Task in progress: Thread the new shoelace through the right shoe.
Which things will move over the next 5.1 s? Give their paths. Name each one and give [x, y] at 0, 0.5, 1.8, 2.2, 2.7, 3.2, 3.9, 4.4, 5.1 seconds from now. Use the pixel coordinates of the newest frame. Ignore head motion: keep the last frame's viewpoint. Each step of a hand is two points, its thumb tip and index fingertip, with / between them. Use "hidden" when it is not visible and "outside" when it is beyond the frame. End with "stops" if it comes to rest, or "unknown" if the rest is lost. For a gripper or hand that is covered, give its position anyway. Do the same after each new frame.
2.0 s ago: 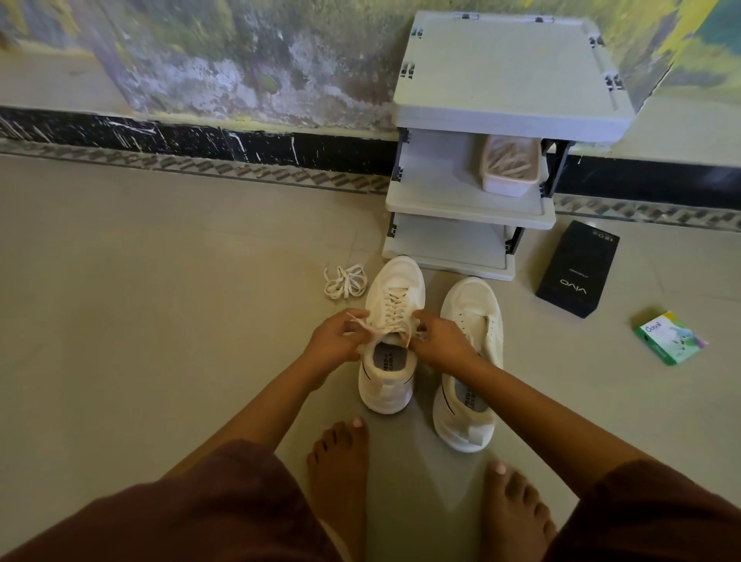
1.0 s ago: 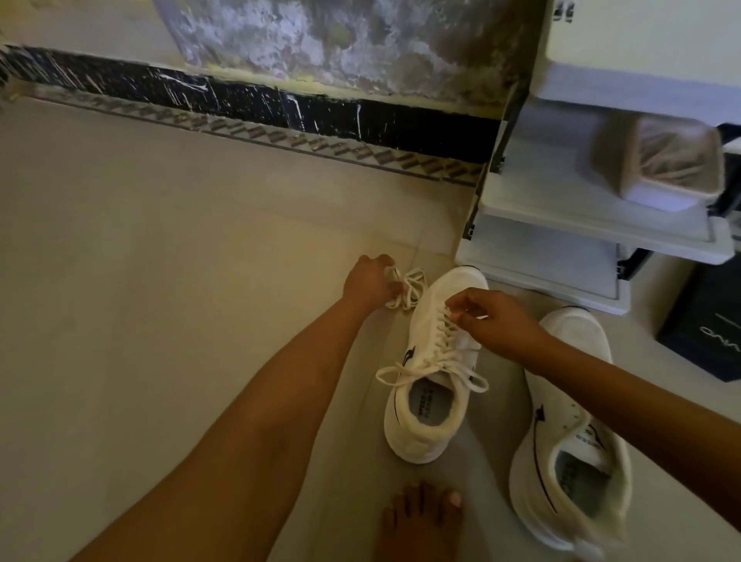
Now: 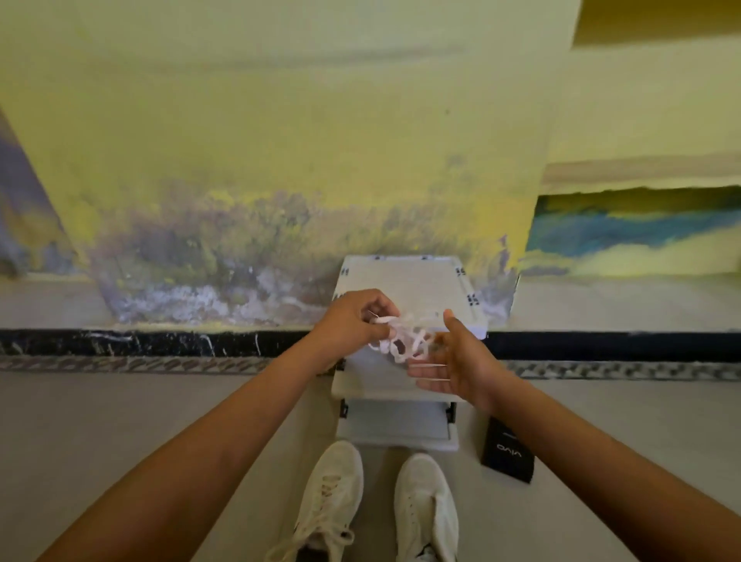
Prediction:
white shoelace: [404, 340] [428, 376] [406, 412] [395, 386] [387, 454] [384, 429] [389, 435] [378, 391] [384, 449]
left hand: [396, 331]/[395, 317] [396, 315]/[397, 306] [403, 352]/[413, 357] [356, 379]/[359, 382] [382, 387]/[390, 392] [390, 398]/[394, 406] [413, 388]/[420, 394] [339, 432]/[335, 434] [376, 357]/[386, 356]
right hand: [442, 310]/[414, 339] [425, 354]/[418, 350] [426, 358]/[426, 356] [432, 379]/[430, 382] [421, 383]/[413, 380] [418, 385]/[416, 384] [415, 381]/[406, 377] [440, 346]/[421, 326] [432, 364]/[414, 368]

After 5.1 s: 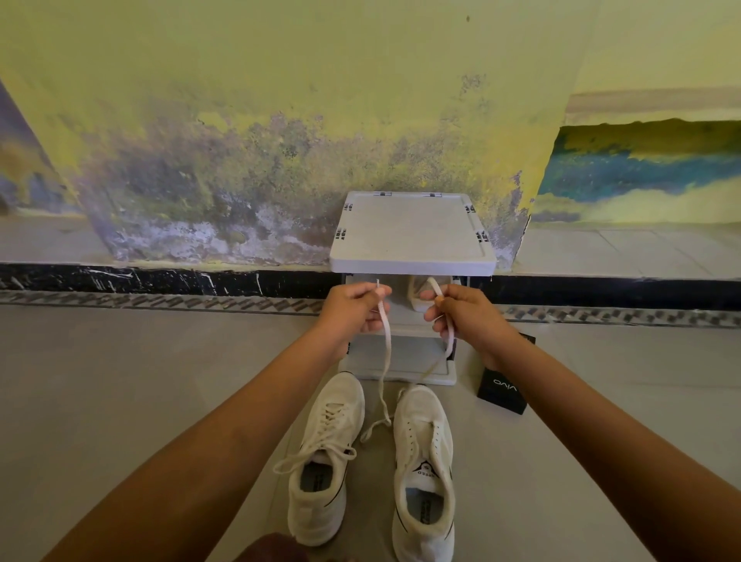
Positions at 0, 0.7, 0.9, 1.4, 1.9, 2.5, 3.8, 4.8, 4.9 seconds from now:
white shoelace: [387, 377] [393, 369] [395, 365] [410, 364] [402, 362] [394, 354] [375, 350] [435, 424] [439, 422]
left hand: [381, 289]/[391, 289] [392, 267]/[398, 260] [392, 276]/[393, 268] [410, 284]/[413, 278] [411, 278]/[415, 277] [263, 320]/[269, 312] [295, 343]/[289, 348] [424, 305]/[445, 310] [432, 304]/[453, 306]
right hand: [438, 297]/[420, 300] [413, 291]/[400, 299] [423, 286]/[413, 290] [416, 291]/[417, 285] [410, 290]/[397, 302] [453, 358]/[461, 372] [445, 345]/[448, 366] [421, 331]/[411, 322] [427, 324]/[411, 322]

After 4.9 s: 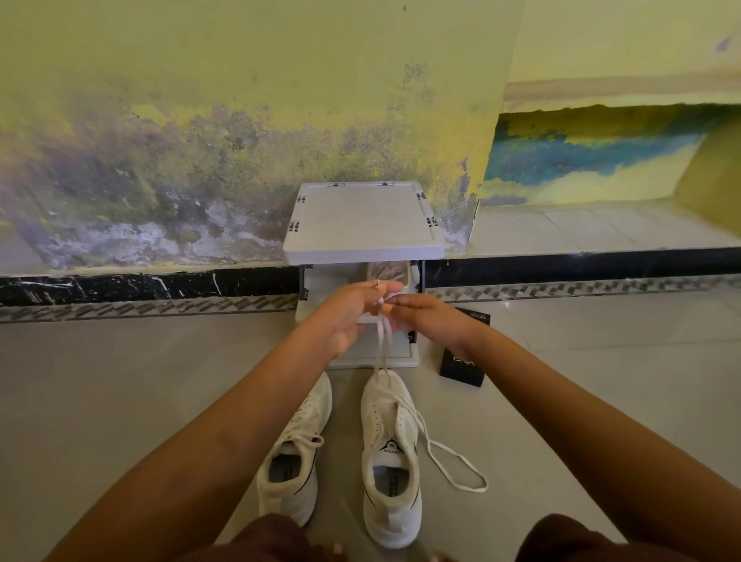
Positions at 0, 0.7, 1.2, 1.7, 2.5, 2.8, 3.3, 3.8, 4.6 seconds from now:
white shoelace: [397, 399] [431, 421] [443, 429] [447, 424] [445, 422] [445, 422] [375, 397] [354, 376] [392, 408]
left hand: [384, 288]/[404, 288] [377, 360]/[376, 360] [375, 375]/[375, 370] [366, 406]/[373, 401] [368, 408]/[376, 404] [367, 405]/[370, 403] [319, 316]/[325, 320] [297, 303]/[299, 309] [354, 423]/[351, 423]
right hand: [380, 307]/[366, 307] [442, 388]/[449, 389] [384, 385]/[379, 388] [385, 401]/[384, 406] [379, 403]/[381, 408] [377, 405]/[374, 408] [376, 420]/[387, 385] [374, 423]/[388, 385] [420, 390]/[414, 382]

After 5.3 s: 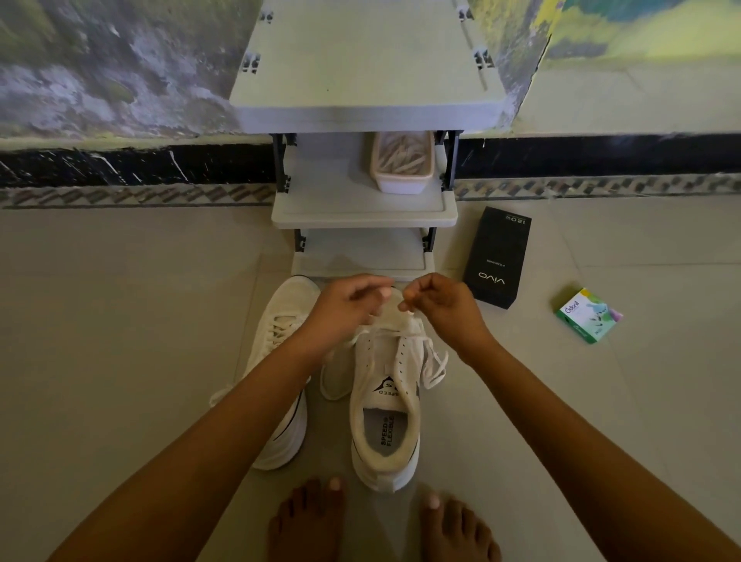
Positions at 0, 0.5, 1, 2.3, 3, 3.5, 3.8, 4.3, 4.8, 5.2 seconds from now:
white shoelace: [405, 336] [396, 303] [356, 382] [363, 392] [366, 403] [365, 402] [370, 382] [384, 360] [404, 327] [397, 335]
left hand: [386, 289]/[397, 278] [296, 213]/[301, 216] [346, 271]/[350, 267] [390, 344]/[384, 334] [393, 342]/[394, 345] [394, 326]/[390, 326] [389, 329]/[394, 312] [370, 341]/[384, 319] [372, 344]/[385, 320] [373, 349]/[386, 319]
right hand: [404, 289]/[405, 292] [441, 321]/[436, 331] [388, 357]/[382, 352] [407, 345]/[406, 332] [406, 347]/[404, 335] [403, 347]/[395, 334] [418, 331]/[412, 330] [409, 307]/[420, 317] [511, 152]/[497, 168] [405, 325]/[413, 325]

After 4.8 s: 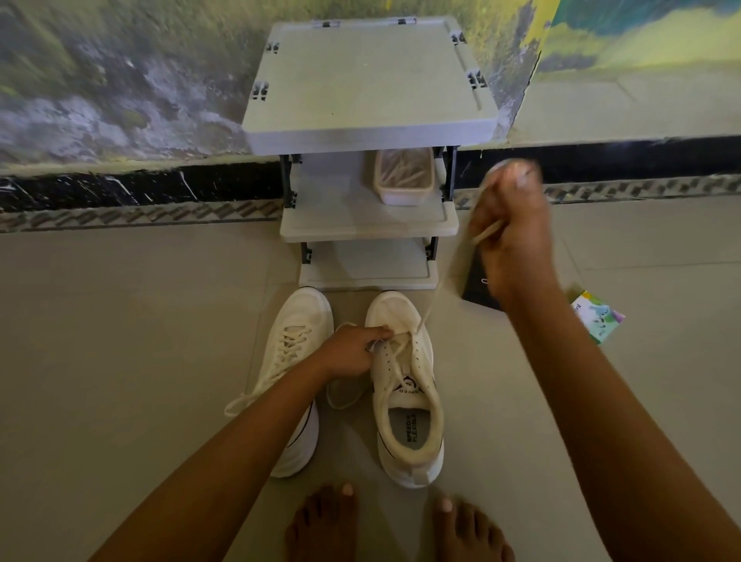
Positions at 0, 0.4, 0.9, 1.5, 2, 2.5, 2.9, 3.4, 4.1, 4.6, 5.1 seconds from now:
white shoelace: [411, 333] [404, 342] [421, 321] [394, 337] [397, 334] [400, 338] [402, 188] [450, 74] [414, 209] [423, 334] [441, 332]
left hand: [379, 352]/[391, 327] [381, 356]/[392, 327] [387, 345]/[392, 328] [371, 327]/[377, 333] [366, 373]/[358, 372] [351, 306]/[357, 304] outside outside outside [398, 254]/[398, 261] [411, 347]/[402, 331]
right hand: [505, 166]/[493, 180] [411, 332]/[419, 331] [471, 241]/[472, 234] [394, 352]/[398, 323] [428, 317]/[416, 329] [448, 281]/[435, 272] outside unknown

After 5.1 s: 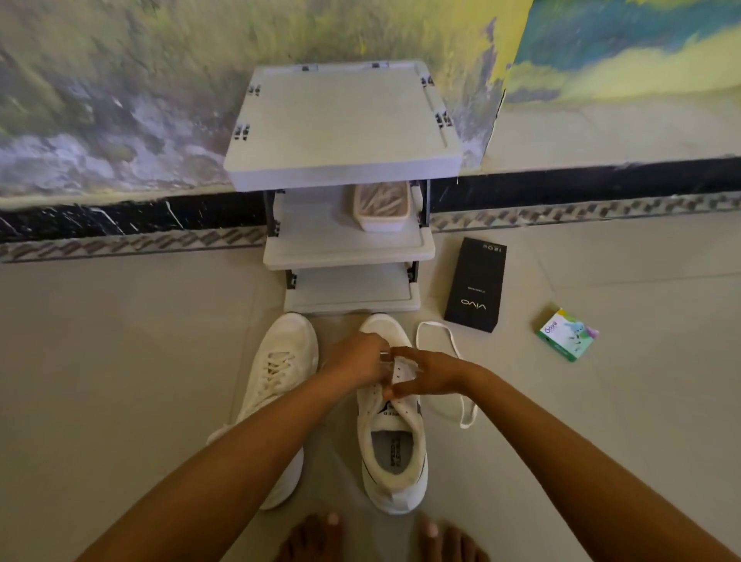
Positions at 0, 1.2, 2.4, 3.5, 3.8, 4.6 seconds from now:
white shoelace: [423, 353] [373, 359] [382, 116] [389, 48] [379, 179] [395, 344]
left hand: [393, 369]/[385, 353] [330, 332]/[325, 340] outside unknown
right hand: [383, 392]/[388, 349] [375, 387]/[382, 345] outside unknown

